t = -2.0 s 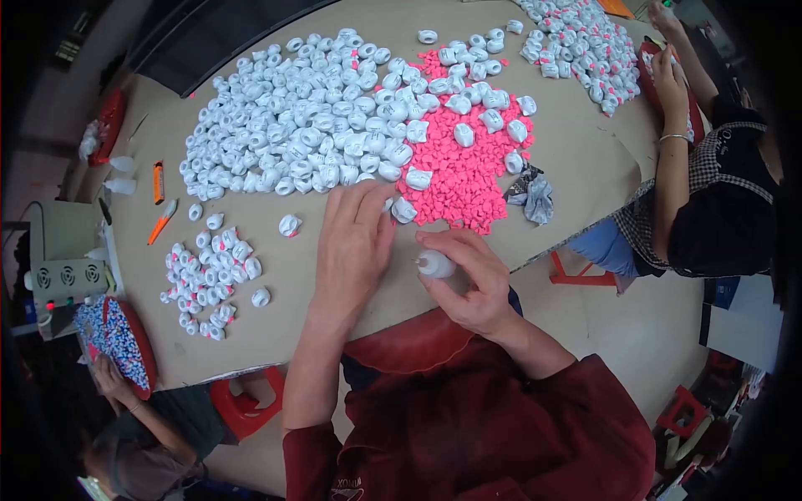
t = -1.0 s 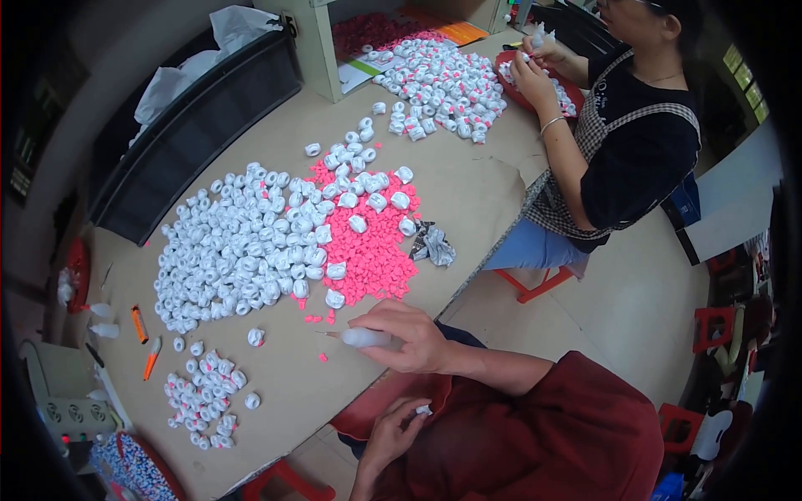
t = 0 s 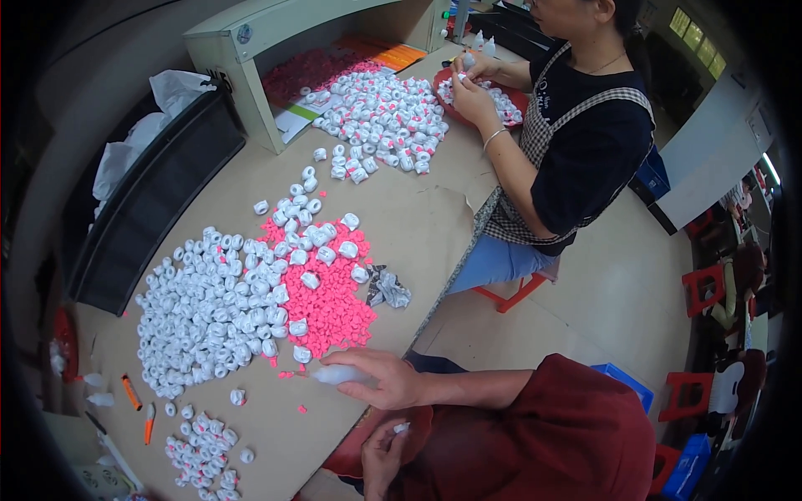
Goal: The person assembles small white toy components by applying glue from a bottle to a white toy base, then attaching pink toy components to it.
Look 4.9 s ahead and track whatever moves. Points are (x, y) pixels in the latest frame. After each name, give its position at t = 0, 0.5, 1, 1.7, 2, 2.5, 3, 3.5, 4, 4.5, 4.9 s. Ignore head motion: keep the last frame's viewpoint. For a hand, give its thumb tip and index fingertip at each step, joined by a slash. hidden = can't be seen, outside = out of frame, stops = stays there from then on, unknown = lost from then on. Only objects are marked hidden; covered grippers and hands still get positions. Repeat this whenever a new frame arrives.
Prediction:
translucent glue bottle: (338, 374) (339, 380) (358, 385) (356, 394) (355, 390) (357, 372) (317, 384) (311, 386) stops
white toy base: (401, 428) (374, 442) (307, 407) (308, 408) (306, 409) (307, 413) (332, 431) (337, 428) (344, 420) (351, 410) (353, 414)
small pink toy piece: hidden hidden hidden hidden hidden hidden hidden hidden (358, 340) (356, 378) (355, 409)
left hand: (405, 434)/(403, 421) (378, 443)/(369, 427) (316, 415)/(297, 397) (319, 416)/(302, 400) (317, 416)/(300, 401) (320, 423)/(298, 408) (343, 439)/(321, 427) (347, 436)/(325, 423) (354, 429)/(333, 416) (362, 417)/(341, 407) (363, 421)/(346, 407)
right hand: (342, 390)/(324, 360) (348, 389)/(331, 360) (371, 395)/(354, 370) (371, 400)/(353, 378) (370, 398)/(356, 374) (368, 384)/(354, 358) (332, 390)/(319, 370) (382, 338)/(380, 329) (374, 336)/(371, 328) (363, 398)/(350, 394) (363, 408)/(355, 398)

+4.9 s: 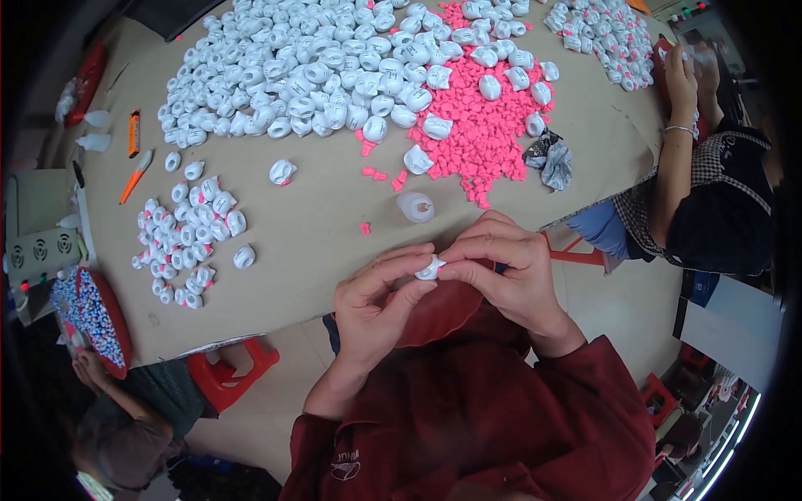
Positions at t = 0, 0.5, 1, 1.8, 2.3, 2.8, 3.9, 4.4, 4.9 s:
translucent glue bottle: (416, 207) (416, 207) (416, 207) (518, 199) (482, 259) (472, 260) (425, 209) stops
white toy base: (429, 269) (417, 260) (289, 217) (262, 234) stops
white toy base: (417, 159) (417, 159) (417, 159) (424, 162) (369, 239) (372, 240) (385, 264) (407, 269) (427, 264)
small pink toy piece: (440, 267) (424, 266) (363, 254) (274, 235) stops
small pink toy piece: hidden hidden hidden hidden hidden hidden hidden (477, 207) (439, 269)
left hand: (428, 284)/(425, 257) (420, 276)/(415, 246) (304, 226)/(292, 207) (416, 178)/(422, 141) (375, 255)/(362, 222) (382, 255)/(367, 224) (385, 281)/(371, 251) (406, 285)/(396, 255) (423, 278)/(422, 249)
right hand: (447, 270)/(448, 253) (439, 269)/(438, 256) (428, 237)/(444, 203) (492, 219)/(506, 180) (463, 279)/(468, 231) (459, 277)/(462, 234) (450, 224)/(462, 194) (489, 213)/(493, 204) (453, 263)/(456, 237)

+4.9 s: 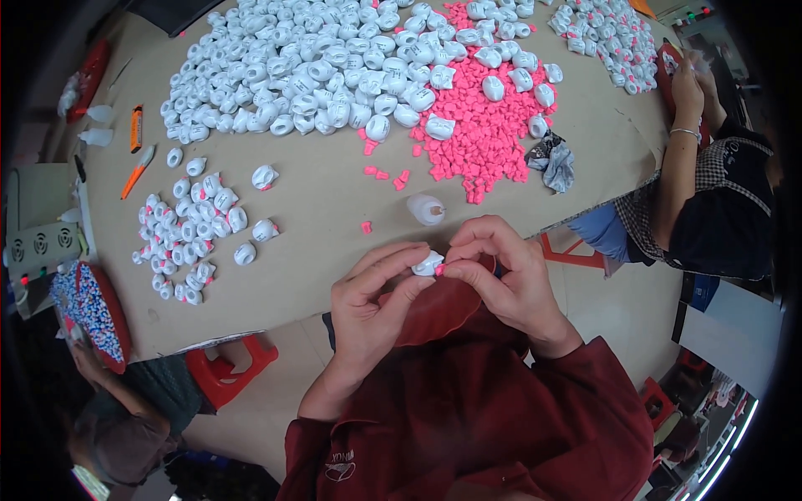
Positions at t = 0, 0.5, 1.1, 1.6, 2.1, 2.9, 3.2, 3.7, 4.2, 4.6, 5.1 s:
translucent glue bottle: (426, 209) (426, 209) (426, 209) (426, 209) (426, 209) (528, 227) (491, 266) (464, 270) (468, 266) (473, 239) (418, 215)
white toy base: (427, 264) (429, 267) (418, 266) (411, 264) (281, 221) (282, 235) stops
white toy base: (440, 128) (440, 128) (440, 128) (440, 128) (440, 128) (428, 174) (372, 250) (374, 252) (371, 251) (371, 258) (377, 270)
small pink toy piece: (440, 269) (436, 269) (427, 271) (421, 270) hidden hidden hidden hidden hidden hidden hidden
left hand: (423, 279)/(423, 250) (422, 277)/(428, 254) (421, 281)/(417, 250) (419, 279)/(415, 250) (304, 238)/(300, 219) (428, 192)/(420, 153) (380, 264)/(370, 226) (377, 264)/(370, 235) (375, 264)/(367, 235) (376, 273)/(367, 242) (378, 287)/(369, 257)
right hand: (454, 264)/(457, 238) (444, 268)/(448, 255) (441, 269)/(440, 258) (435, 270)/(432, 260) (448, 253)/(468, 223) (502, 246)/(519, 202) (466, 286)/(477, 238) (449, 284)/(452, 245) (454, 280)/(457, 240) (459, 259)/(465, 217) (437, 236)/(454, 202)

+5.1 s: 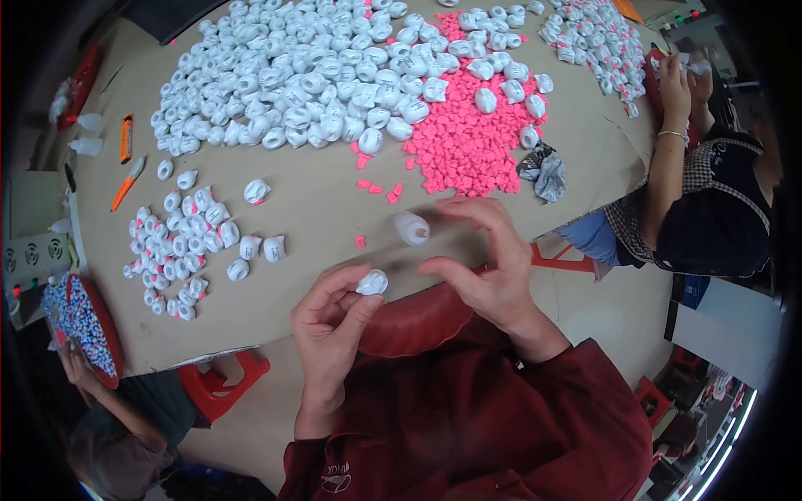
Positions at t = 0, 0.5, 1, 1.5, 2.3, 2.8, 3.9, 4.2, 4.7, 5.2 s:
translucent glue bottle: (411, 228) (411, 228) (411, 228) (411, 228) (411, 228) (411, 228) (405, 237) (416, 242) (430, 245) (430, 251)
white toy base: (372, 283) (396, 280) (397, 279) (410, 278) (405, 283) (403, 284) hidden hidden hidden hidden
white toy base: (370, 140) (370, 140) (370, 140) (370, 140) (370, 140) (370, 140) (375, 150) (342, 216) (356, 244) (357, 233)
small pink toy piece: hidden (467, 214) (453, 242) (430, 283) (413, 289) (411, 289) hidden hidden hidden hidden
left hand: (373, 301)/(364, 270) (397, 297)/(391, 266) (397, 296)/(391, 265) (405, 293)/(401, 268) (405, 296)/(403, 270) (408, 296)/(404, 273) (368, 162)/(371, 135) (331, 229)/(328, 200) (350, 254)/(345, 227) (354, 240)/(346, 213)
right hand: (432, 248)/(449, 215) (474, 226)/(481, 211) (460, 248)/(461, 234) (443, 280)/(442, 268) (426, 289)/(427, 278) (425, 293)/(425, 280) (397, 254)/(410, 216) (407, 255)/(417, 221) (412, 256)/(425, 221) (414, 259)/(430, 221)

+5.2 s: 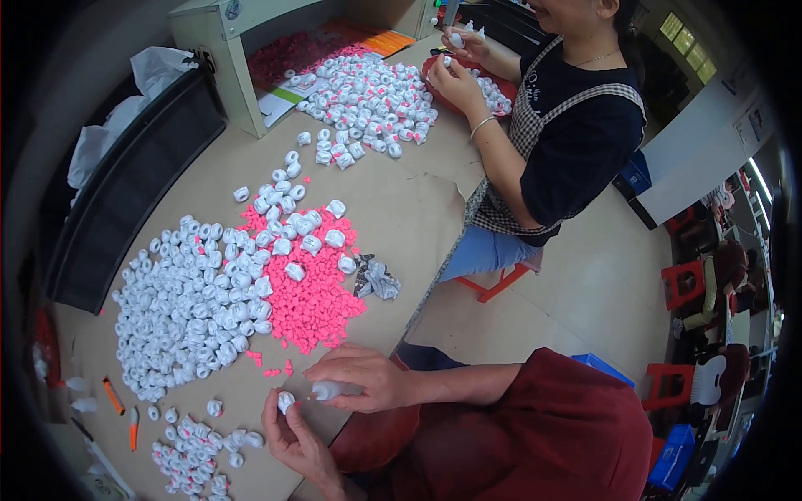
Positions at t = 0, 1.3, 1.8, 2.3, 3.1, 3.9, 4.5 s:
translucent glue bottle: (328, 391) (356, 386) (358, 383) (359, 379) (315, 381) stops
white toy base: (286, 402) (298, 412) (297, 411) (296, 411) (314, 430) (330, 415) (345, 409)
small pink toy piece: hidden hidden hidden hidden hidden (345, 355) (347, 408)
left hand: (288, 407)/(274, 392) (302, 419)/(285, 402) unknown
right hand: (327, 400)/(312, 374) (354, 405)/(335, 379) (354, 402)/(338, 379) (355, 401)/(337, 376) (360, 339)/(354, 331) (355, 358)/(350, 351) (355, 402)/(345, 393)

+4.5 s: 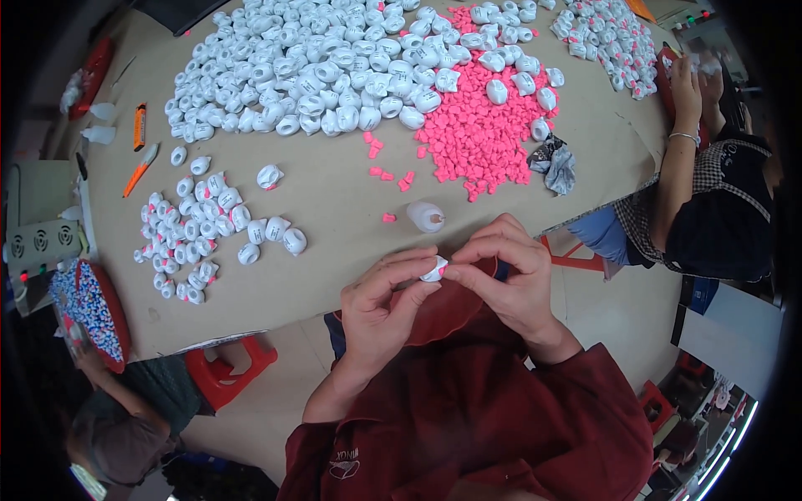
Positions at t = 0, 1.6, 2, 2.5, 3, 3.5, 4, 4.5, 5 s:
translucent glue bottle: (425, 217) (488, 225) (482, 264) (474, 264) (473, 265) (440, 224) (434, 222) stops
white toy base: (434, 269) (290, 185) stops
white toy base: (347, 119) (364, 179) (376, 247) (378, 246) (376, 246) (385, 261) (403, 269) (423, 263) (438, 272)
small pink toy piece: hidden hidden hidden hidden hidden hidden (477, 196) (465, 254) (447, 278)
left hand: (430, 283)/(426, 259) (372, 195)/(357, 154) (385, 261)/(374, 227) (386, 260)/(377, 229) (386, 258)/(375, 229) (385, 276)/(376, 247) (401, 286)/(393, 254) (421, 281)/(414, 250) (437, 287)/(436, 262)
right hand: (455, 269)/(456, 252) (473, 245)/(481, 210) (461, 284)/(468, 240) (457, 281)/(461, 241) (456, 281)/(461, 243) (430, 237)/(443, 208) (491, 203)/(497, 193) (471, 257)/(473, 248) (456, 275)/(455, 257)

